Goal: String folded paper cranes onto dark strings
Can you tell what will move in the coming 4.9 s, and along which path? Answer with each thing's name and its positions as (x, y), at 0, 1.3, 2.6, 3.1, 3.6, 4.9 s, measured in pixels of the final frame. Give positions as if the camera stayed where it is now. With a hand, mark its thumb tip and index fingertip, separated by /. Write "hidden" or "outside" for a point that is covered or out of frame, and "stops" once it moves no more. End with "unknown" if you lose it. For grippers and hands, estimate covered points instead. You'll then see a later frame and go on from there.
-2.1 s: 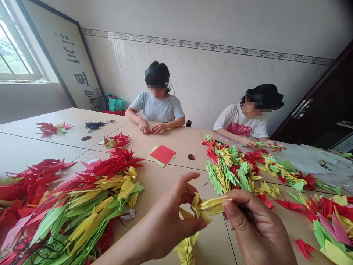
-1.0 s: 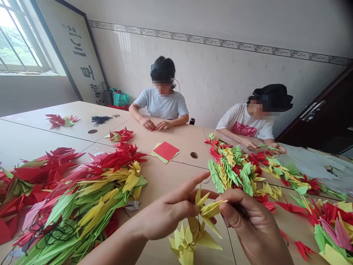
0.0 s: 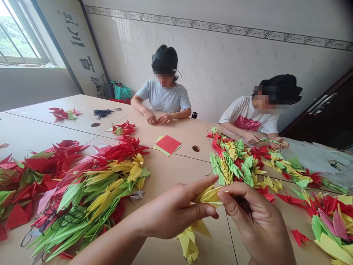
string of yellow paper cranes: (196, 219) (193, 218) (190, 211) (191, 213) (191, 210) (194, 204)
left hand: (218, 211)/(219, 177) (212, 194)/(216, 189) (213, 195)/(214, 191) (216, 209)/(217, 202) (212, 205)/(214, 186) (211, 206)/(215, 182)
right hand: (218, 192)/(220, 204) (247, 185)/(247, 190) (217, 193)/(217, 209) unknown

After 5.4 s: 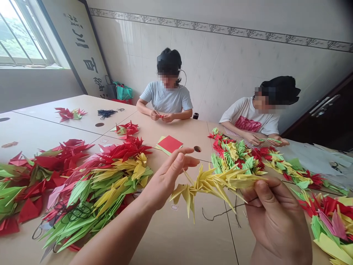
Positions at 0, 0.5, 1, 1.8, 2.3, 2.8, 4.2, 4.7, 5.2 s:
string of yellow paper cranes: (212, 184) (208, 171) (211, 183) (200, 214) (240, 178) (246, 145) (241, 156) stops
left hand: (182, 153)/(194, 152) (195, 174)/(190, 149) (199, 184)/(196, 153) (162, 155)/(164, 136) (164, 153)/(165, 135) (158, 154)/(160, 134) outside (127, 156)/(128, 149) (125, 139)/(126, 137)
right hand: (256, 182)/(258, 182) (243, 183)/(245, 178) (242, 209)/(236, 204) (217, 224)/(220, 238) (263, 186)/(262, 193) (252, 146)/(250, 142) (203, 241)/(201, 231) stops

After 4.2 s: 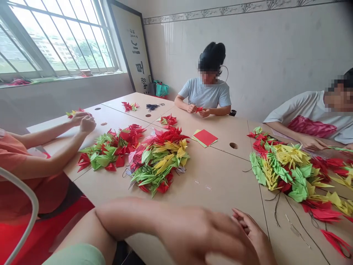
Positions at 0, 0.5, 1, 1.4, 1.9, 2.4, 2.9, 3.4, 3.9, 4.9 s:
string of red paper cranes: (168, 137) (168, 137) (169, 132) (176, 130) (188, 126) (226, 158) (239, 187) (224, 235) (215, 245) (248, 192)
left hand: (225, 255)/(234, 236) (174, 137)/(174, 132) (172, 125)/(172, 123) unknown
right hand: (234, 217)/(231, 211) (234, 216)/(231, 213) (234, 216)/(230, 213) (235, 216)/(230, 213) (235, 216)/(231, 213) (234, 215)/(230, 212) (234, 214)/(230, 211) (235, 213)/(230, 211) (230, 223)/(226, 214) (252, 195)/(254, 180)

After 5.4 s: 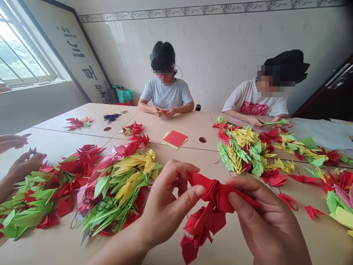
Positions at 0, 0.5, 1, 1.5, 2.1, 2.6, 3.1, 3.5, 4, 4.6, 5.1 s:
string of red paper cranes: (210, 210) (205, 207) (207, 213) (208, 220) (204, 217) (202, 220) (203, 216) (206, 225) (207, 225) (214, 202) (210, 197)
left hand: (202, 189)/(200, 173) (202, 184)/(191, 192) (213, 212)/(200, 204) (210, 203)/(202, 208) (211, 204)/(203, 206) (211, 222)/(207, 219) (213, 206)/(206, 214) (212, 195)/(207, 212) (211, 195)/(206, 211) (211, 206)/(212, 193) (209, 191)/(213, 200)
right hand: (232, 192)/(227, 180) (221, 192)/(212, 183) (214, 203)/(215, 218) (218, 200)/(216, 217) (219, 203)/(214, 217) unknown

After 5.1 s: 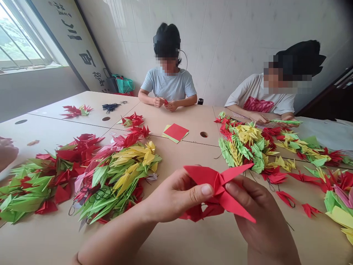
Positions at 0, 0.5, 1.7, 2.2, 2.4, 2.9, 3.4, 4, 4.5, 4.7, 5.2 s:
string of red paper cranes: (214, 193) (205, 206) (207, 213) (211, 215) (213, 219) (209, 215) (218, 199) (199, 191) (214, 200) (213, 204) (214, 207)
left hand: (214, 186)/(216, 195) (211, 180)/(208, 195) (219, 194)/(211, 207) (219, 192)/(211, 207) (219, 193)/(211, 204) (217, 190)/(209, 202) (231, 228)/(223, 195) (201, 160)/(202, 164) (218, 188)/(215, 171) (214, 181)/(217, 174) (211, 179)/(216, 168)
right hand: (224, 180)/(220, 195) (214, 192)/(212, 205) (213, 204)/(220, 216) (220, 196)/(223, 219) (223, 194)/(225, 217) (222, 193)/(222, 216) (229, 174)/(221, 181) (211, 193)/(207, 182) (231, 183)/(226, 179) (235, 181)/(228, 173) (233, 178)/(227, 172)

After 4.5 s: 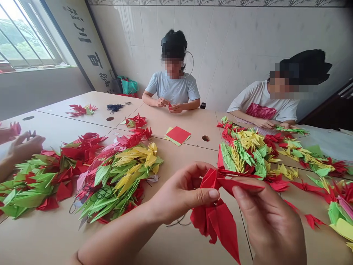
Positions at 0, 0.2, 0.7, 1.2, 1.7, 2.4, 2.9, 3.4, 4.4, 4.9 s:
left hand: (221, 193)/(217, 175) (217, 185)/(220, 179) (215, 183)/(219, 172) (233, 237)/(216, 173) (207, 181)/(214, 168) (220, 194)/(206, 183) (223, 202)/(205, 189) (202, 186)/(212, 185) (221, 203)/(203, 198) (219, 196)/(204, 198)
right hand: (234, 188)/(228, 183) (238, 186)/(231, 178) (236, 183)/(230, 176) (232, 185)/(227, 182) (233, 185)/(228, 183) (222, 190)/(218, 194) (225, 196)/(221, 206) (221, 188)/(221, 196) (220, 196)/(220, 208) (218, 190)/(218, 204)

